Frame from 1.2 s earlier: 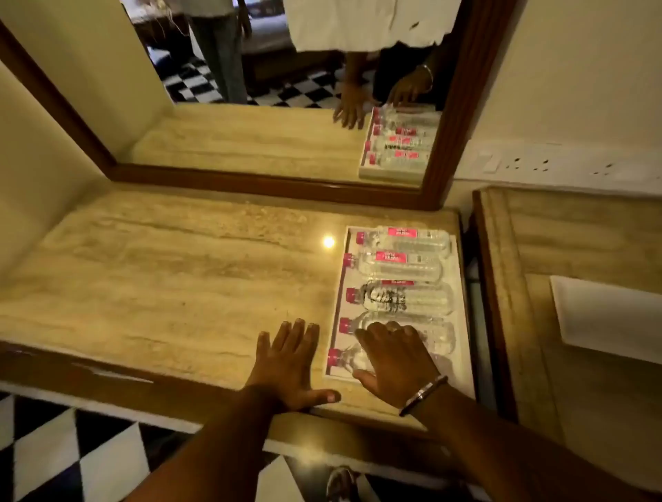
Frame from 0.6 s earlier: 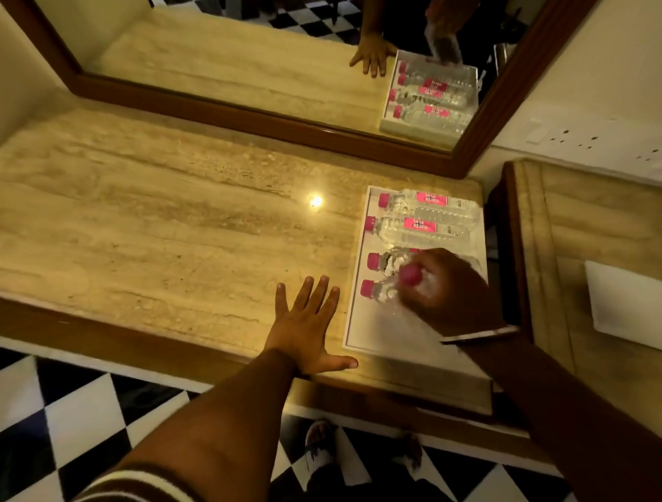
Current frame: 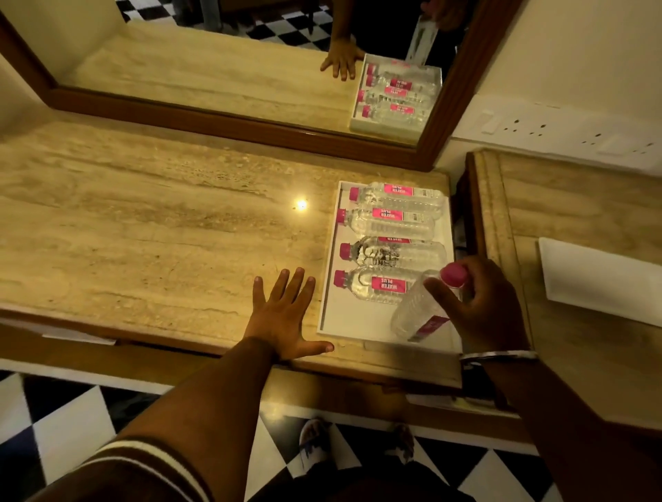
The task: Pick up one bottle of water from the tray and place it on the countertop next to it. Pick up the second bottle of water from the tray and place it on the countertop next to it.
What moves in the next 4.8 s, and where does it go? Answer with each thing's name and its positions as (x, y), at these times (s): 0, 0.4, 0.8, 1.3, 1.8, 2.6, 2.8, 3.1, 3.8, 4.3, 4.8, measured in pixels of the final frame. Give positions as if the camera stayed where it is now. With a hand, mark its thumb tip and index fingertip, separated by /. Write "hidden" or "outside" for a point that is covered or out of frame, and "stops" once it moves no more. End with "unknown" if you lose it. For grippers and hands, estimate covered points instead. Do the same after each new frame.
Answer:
clear water bottle with pink cap: (424, 307) (454, 312) (647, 318) outside (637, 255) (625, 260) stops
clear water bottle with pink cap: (385, 285) (385, 285) (385, 285) (385, 285) (385, 285) (385, 285) (385, 285) (385, 285) (385, 294) (424, 282) (433, 297)
left hand: (332, 343)/(309, 275) (348, 342)/(317, 265) (484, 319)/(438, 235) (622, 373)/(546, 292) (614, 370)/(545, 293) (615, 369)/(545, 292) (572, 366)/(518, 289) (398, 349)/(347, 293) (323, 343)/(308, 278) (322, 338)/(306, 268) (322, 339)/(306, 272)
right hand: (428, 283)/(447, 274) (468, 290)/(488, 279) outside outside outside outside outside (490, 310)/(501, 235) (356, 311)/(358, 287) (423, 252)/(455, 224) (438, 285)/(464, 271)

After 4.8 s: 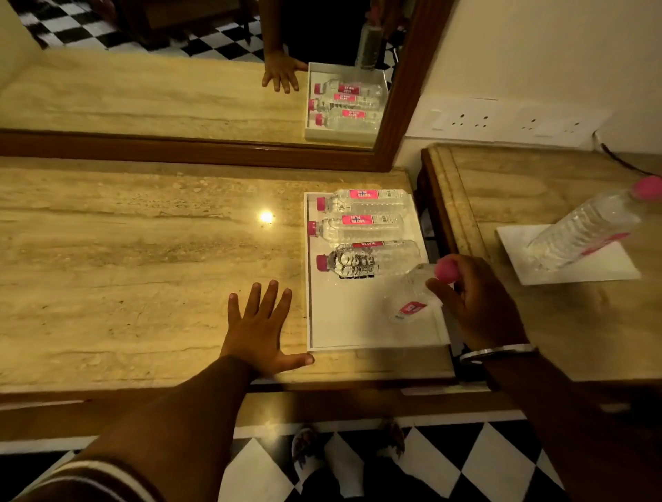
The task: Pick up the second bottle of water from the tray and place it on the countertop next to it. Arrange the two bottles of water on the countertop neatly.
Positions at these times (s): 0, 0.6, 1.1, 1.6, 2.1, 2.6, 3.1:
clear water bottle with pink cap: (584, 232) (584, 232) (584, 232) (584, 232) (573, 230) (560, 231) (563, 232)
clear water bottle with pink cap: (416, 294) outside outside outside (646, 231) (619, 233) (614, 231)
left hand: (314, 356)/(286, 290) (452, 334)/(389, 247) (596, 347)/(512, 279) (600, 347)/(520, 276) (613, 260)/(559, 226) (596, 262)/(550, 242) (593, 261)/(554, 233)
right hand: (421, 284)/(441, 266) outside outside outside (652, 267)/(654, 213) (616, 264)/(612, 231) (609, 261)/(609, 231)

